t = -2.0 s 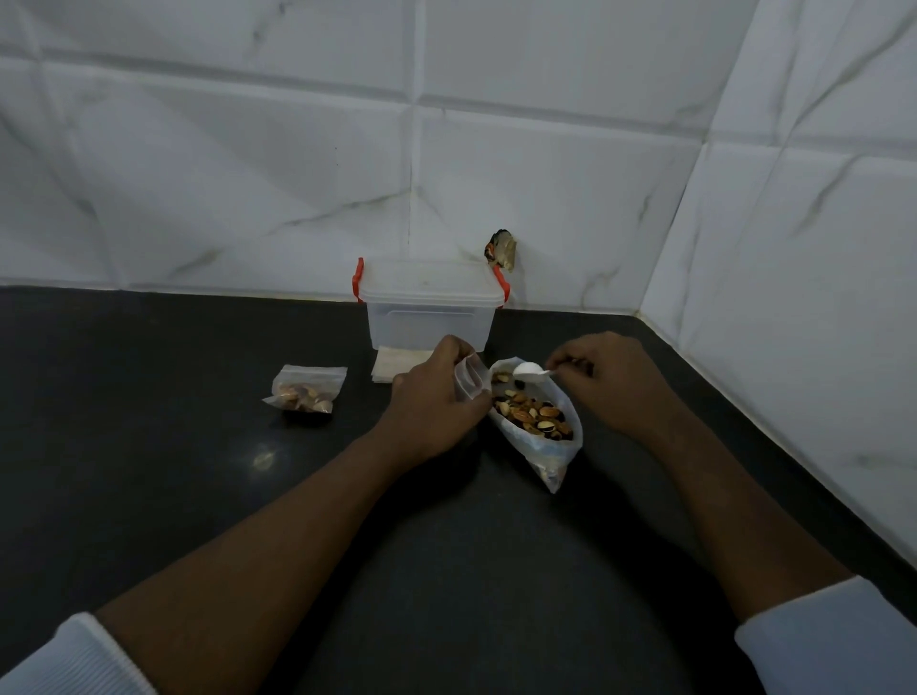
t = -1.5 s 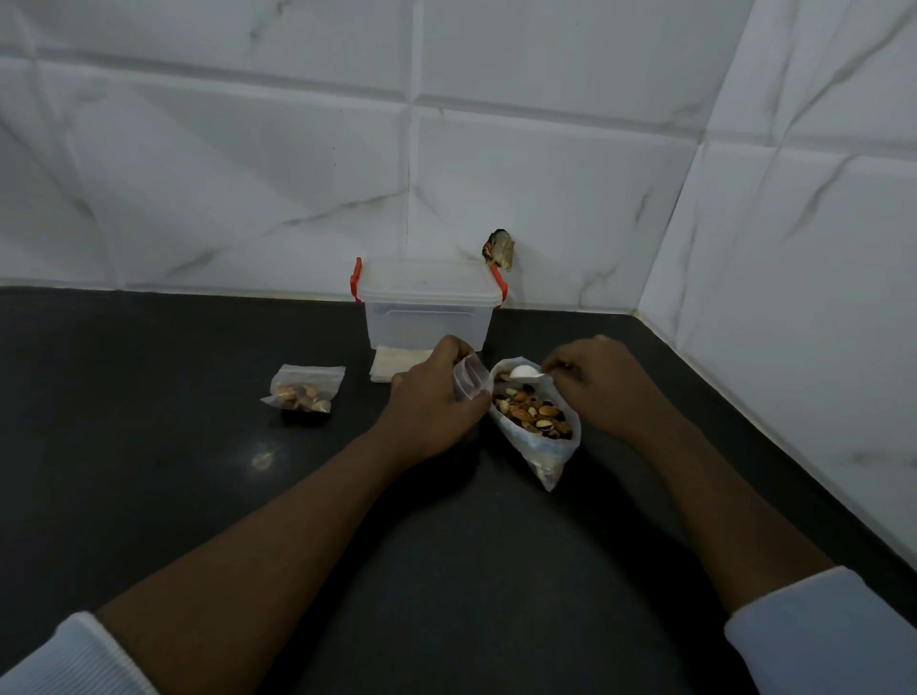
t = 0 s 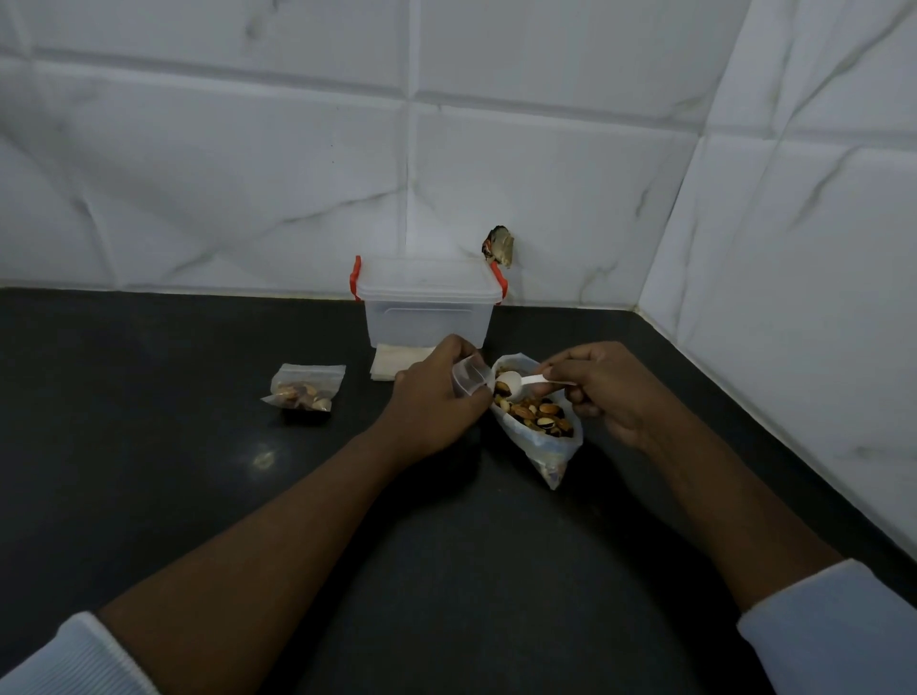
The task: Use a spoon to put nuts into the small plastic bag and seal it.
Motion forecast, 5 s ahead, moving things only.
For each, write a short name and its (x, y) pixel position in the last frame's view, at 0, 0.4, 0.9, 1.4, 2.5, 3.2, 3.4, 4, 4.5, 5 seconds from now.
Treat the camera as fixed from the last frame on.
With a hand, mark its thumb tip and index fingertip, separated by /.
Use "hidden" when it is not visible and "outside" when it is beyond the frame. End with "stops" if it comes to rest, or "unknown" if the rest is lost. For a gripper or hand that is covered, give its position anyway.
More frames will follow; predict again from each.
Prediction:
small white plastic spoon: (527, 381) (541, 361) (495, 371) (530, 381) (535, 383) (489, 373) (492, 373) (551, 368) (543, 374) (538, 386)
right hand: (551, 375)/(538, 377) (567, 361)/(550, 362) (532, 381)/(509, 366) (552, 381)/(535, 375) (557, 374)/(543, 380) (522, 372)/(505, 366) (529, 384)/(503, 370) (576, 366)/(559, 362) (565, 372)/(551, 374) (559, 377)/(544, 380)

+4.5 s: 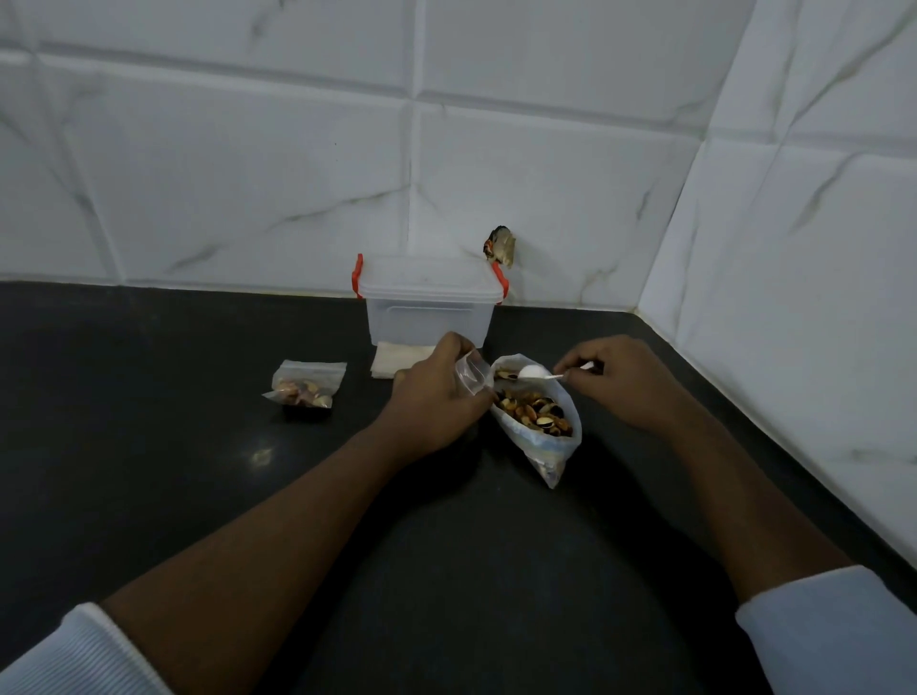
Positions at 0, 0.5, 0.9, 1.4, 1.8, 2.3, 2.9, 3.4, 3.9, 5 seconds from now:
small white plastic spoon: (543, 374) (538, 386) (544, 382) (494, 364) (535, 359) (505, 366) hidden hidden hidden hidden
small clear zip bag: (474, 375) (474, 374) (472, 374) (471, 376) (471, 371) (474, 374) (453, 403) (464, 383) (461, 392) (456, 388)
left hand: (496, 390)/(483, 354) (496, 392)/(482, 353) (495, 391)/(481, 352) (499, 387)/(479, 353) (499, 389)/(478, 351) (483, 334)/(478, 348) (431, 332)/(428, 331) (468, 415)/(455, 349) (461, 414)/(457, 348) (410, 317)/(440, 347)
right hand: (565, 372)/(551, 374) (559, 377)/(544, 380) (567, 377)/(552, 380) (529, 377)/(512, 366) (561, 363)/(547, 358) (504, 366)/(501, 361) (484, 394)/(468, 387) (503, 359)/(491, 355) (495, 370)/(483, 365) (494, 366)/(479, 360)

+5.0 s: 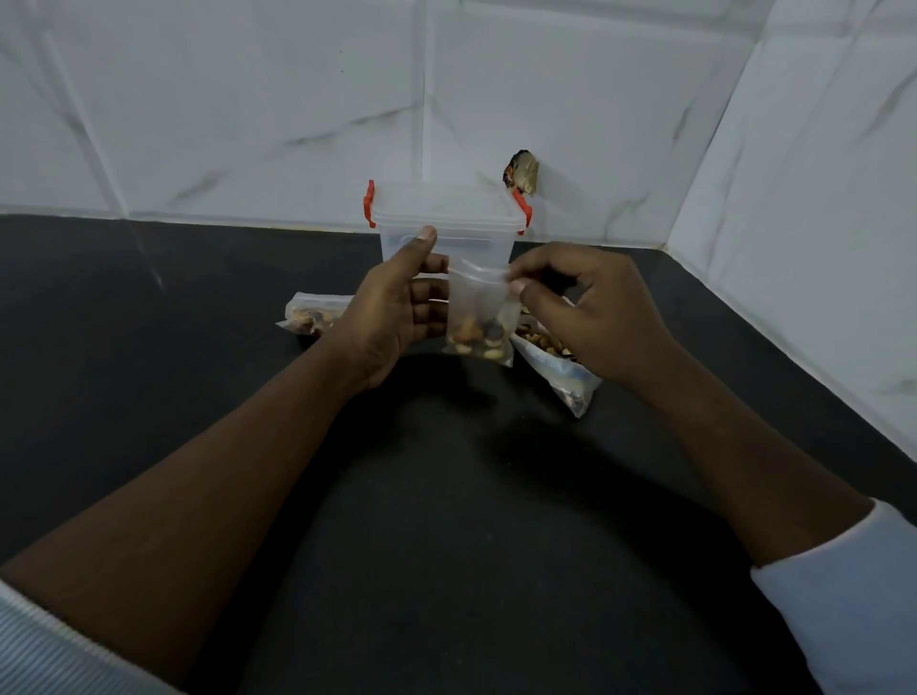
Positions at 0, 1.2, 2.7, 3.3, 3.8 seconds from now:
small clear zip bag: (480, 314) (505, 299) (509, 300) (499, 304) (497, 305)
left hand: (430, 235)/(462, 272) (486, 297)/(489, 287) (479, 271)/(500, 280) (483, 272)/(488, 275) (468, 262)/(475, 276)
right hand: (521, 289)/(505, 282) (508, 317)/(504, 287) (532, 267)/(523, 269) stops

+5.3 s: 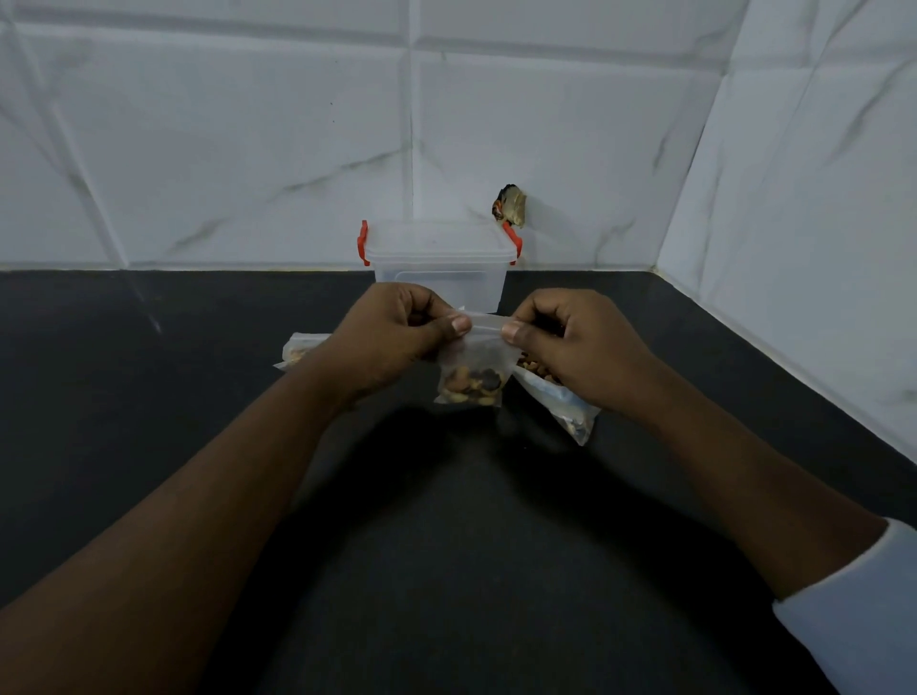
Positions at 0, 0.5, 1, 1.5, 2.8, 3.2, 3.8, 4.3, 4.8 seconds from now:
small clear zip bag: (476, 360) (476, 354) (462, 350) (321, 353) (303, 355) stops
small clear zip bag: hidden hidden hidden (437, 323) (437, 323) (489, 316) (496, 350) (502, 343) (497, 338)
left hand: (461, 324)/(458, 335) (460, 325)/(460, 333) (452, 328)/(455, 320) (318, 313)/(315, 334) (426, 305)/(438, 270) (457, 296)/(439, 257) (495, 315)/(494, 311) (486, 320)/(491, 312) (488, 321)/(486, 311)
right hand: (509, 328)/(514, 343) (508, 323)/(511, 332) (516, 299)/(499, 293) (511, 310)/(504, 271) (519, 319)/(509, 270) (524, 313)/(521, 304) (501, 330)/(499, 310) (507, 323)/(494, 310) (508, 325)/(497, 314)

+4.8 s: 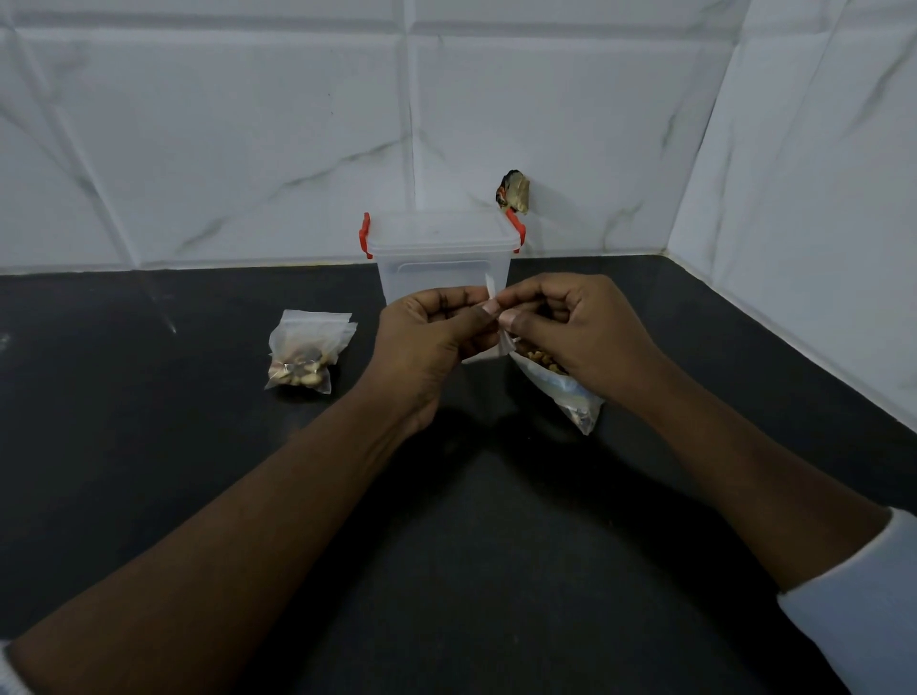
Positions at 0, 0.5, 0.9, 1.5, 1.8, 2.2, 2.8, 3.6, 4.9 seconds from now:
small clear zip bag: (494, 330) (497, 330) (498, 331) (501, 326) (492, 313) (498, 324) (494, 316) (497, 299) (492, 301)
left hand: (490, 311)/(488, 302) (490, 314)/(488, 304) (488, 317)/(489, 307) (483, 320)/(453, 301) (506, 324)/(470, 305) (529, 345)/(508, 270) (516, 314)/(486, 257) (451, 314)/(443, 291) (447, 295)/(454, 296)
right hand: (510, 315)/(499, 304) (516, 311)/(504, 304) (527, 310)/(514, 298) (546, 304)/(514, 304) (522, 302)/(506, 300) (518, 322)/(505, 315) (517, 321)/(504, 306) (529, 308)/(526, 285) (525, 312)/(524, 293)

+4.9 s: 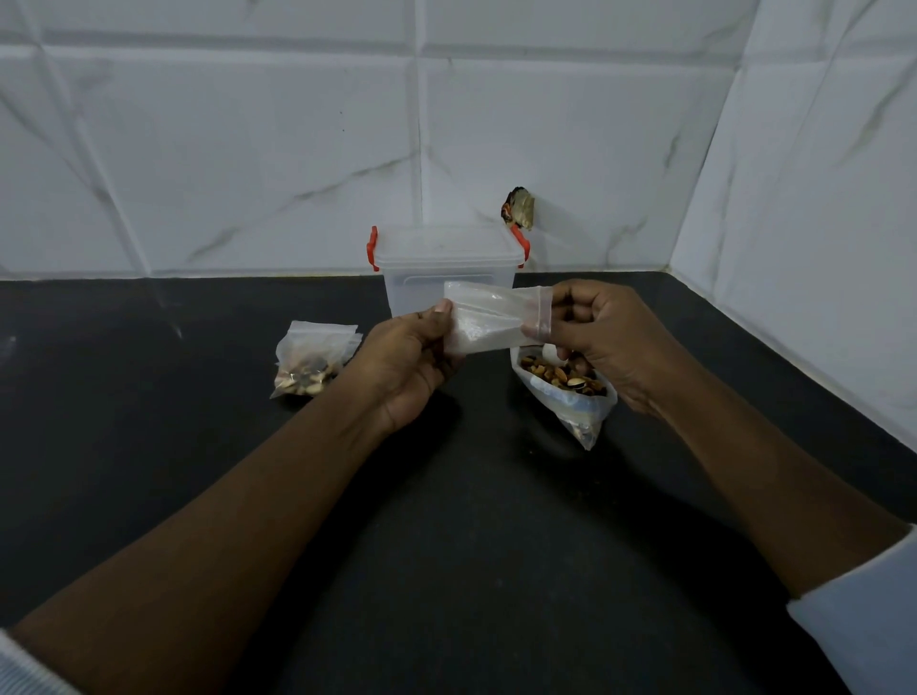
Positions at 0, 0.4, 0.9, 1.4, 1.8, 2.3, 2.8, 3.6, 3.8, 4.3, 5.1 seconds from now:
small white plastic spoon: (553, 354) (553, 354) (553, 354) (575, 351) (549, 335) (555, 336) (542, 330) (560, 343) (550, 343) (559, 319) (553, 344)
small clear zip bag: (496, 317) (491, 319) (491, 328) (480, 307) (500, 327) (489, 323) (485, 325) (486, 330) (488, 331) (495, 333) (496, 337)
left hand: (452, 308)/(459, 310) (472, 318)/(452, 266) (516, 338)/(498, 297) (512, 323)/(485, 284) (525, 336)/(501, 311) (519, 341)/(492, 308) (514, 342)/(489, 313) (513, 345)/(488, 314) (516, 349)/(495, 315) (521, 340)/(494, 309) (518, 350)/(499, 319)
right hand: (528, 327)/(528, 308) (526, 330)/(531, 318) (541, 298)/(535, 295) (600, 353)/(584, 344) (569, 331)/(555, 338) (582, 320)/(571, 337) (561, 330)/(547, 329) (579, 325)/(569, 335) (569, 323)/(562, 338) (591, 320)/(575, 323) (578, 336)/(562, 341)

